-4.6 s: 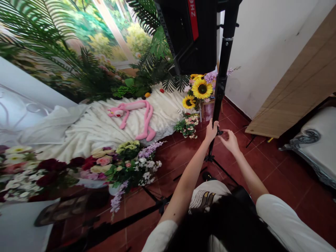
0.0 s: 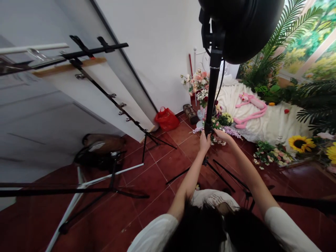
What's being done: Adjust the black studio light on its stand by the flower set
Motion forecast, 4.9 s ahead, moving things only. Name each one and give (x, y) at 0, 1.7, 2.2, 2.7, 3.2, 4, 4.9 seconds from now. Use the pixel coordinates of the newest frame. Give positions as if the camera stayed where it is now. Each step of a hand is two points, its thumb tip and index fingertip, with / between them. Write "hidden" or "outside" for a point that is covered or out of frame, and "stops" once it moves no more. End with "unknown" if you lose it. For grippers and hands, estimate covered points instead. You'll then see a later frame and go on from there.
right hand: (211, 129)/(212, 134) (201, 127)/(202, 127) (200, 118)/(205, 122) (204, 118)/(207, 114) (214, 130)/(211, 131) (209, 128)/(211, 130) (214, 131)/(209, 133)

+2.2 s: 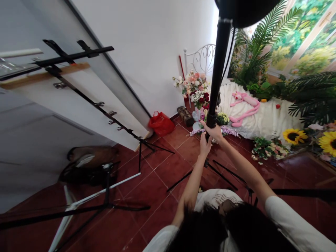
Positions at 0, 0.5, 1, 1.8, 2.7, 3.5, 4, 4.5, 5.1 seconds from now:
black ZHEYU studio light with red stripe on stand: (307, 193) (307, 193) (307, 193) (307, 193) (307, 193) (307, 193) (307, 193) (307, 193) outside
black studio light with bowl reflector on stand: (214, 94) (214, 93) (213, 92) (213, 92) (212, 92) (213, 94) (211, 98) (210, 135) (210, 135)
left hand: (210, 136)/(210, 134) (210, 133)/(212, 134) (210, 133)/(211, 134) (211, 133)/(211, 133) (209, 133)/(210, 131) (210, 133)/(210, 132) (212, 146)/(205, 142) (249, 159)/(248, 159) outside
right hand: (201, 121)/(206, 125) (206, 121)/(208, 117) (215, 131)/(212, 133) (210, 130)/(211, 131) (214, 133)/(210, 135) (216, 141)/(216, 140) (251, 164)/(250, 162) (287, 182)/(287, 180) outside

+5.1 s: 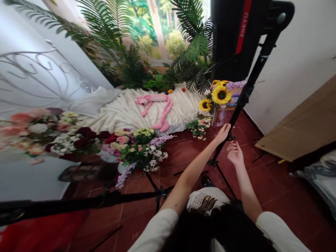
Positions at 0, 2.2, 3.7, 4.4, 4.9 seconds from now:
black ZHEYU studio light with red stripe on stand: (245, 94) (242, 110) (243, 113) (243, 115) (247, 124)
left hand: (230, 125)/(233, 127) (223, 121)/(230, 124) stops
right hand: (235, 143)/(234, 142) (225, 121)/(229, 116) (239, 142)/(235, 136) (234, 144)/(229, 140) (235, 143)/(230, 139)

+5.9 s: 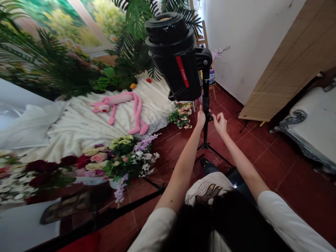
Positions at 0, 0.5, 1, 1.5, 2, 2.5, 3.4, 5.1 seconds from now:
black ZHEYU studio light with red stripe on stand: (206, 92) (206, 97) (198, 130) stops
black studio light with bowl reflector on stand: (87, 228) (87, 228) (87, 228) (87, 228) outside outside outside outside
right hand: (213, 115)/(217, 120) (211, 119)/(214, 126) (167, 148)/(176, 148) (109, 194)/(125, 191) (81, 213)/(102, 202) (78, 219)/(97, 206) (80, 213)/(99, 206) outside/(25, 248)

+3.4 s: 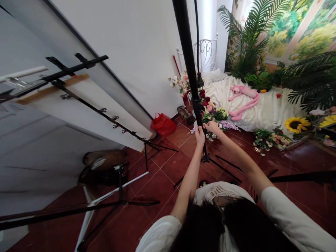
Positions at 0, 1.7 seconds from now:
black studio light with bowl reflector on stand: (194, 90) (198, 96)
right hand: (203, 124)/(206, 129) (194, 123)/(197, 116)

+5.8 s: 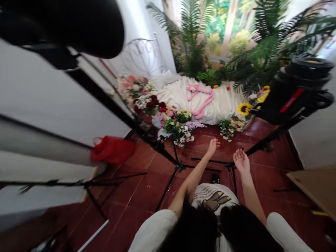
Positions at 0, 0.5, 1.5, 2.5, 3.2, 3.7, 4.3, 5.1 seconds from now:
black ZHEYU studio light with red stripe on stand: (281, 130) (283, 126) (285, 125) (288, 123) (305, 109) (298, 113) (295, 116) (295, 116)
left hand: (215, 138)/(218, 141) (267, 133)/(270, 141) (265, 133)/(269, 142) (264, 134)/(267, 135) (271, 138)/(271, 138) stops
right hand: (241, 152)/(242, 150) (271, 153)/(273, 154) (267, 148)/(274, 155) (267, 129)/(271, 131) (285, 114)/(287, 114) (290, 134)/(294, 131) (267, 157)/(262, 153) (270, 156)/(264, 151)

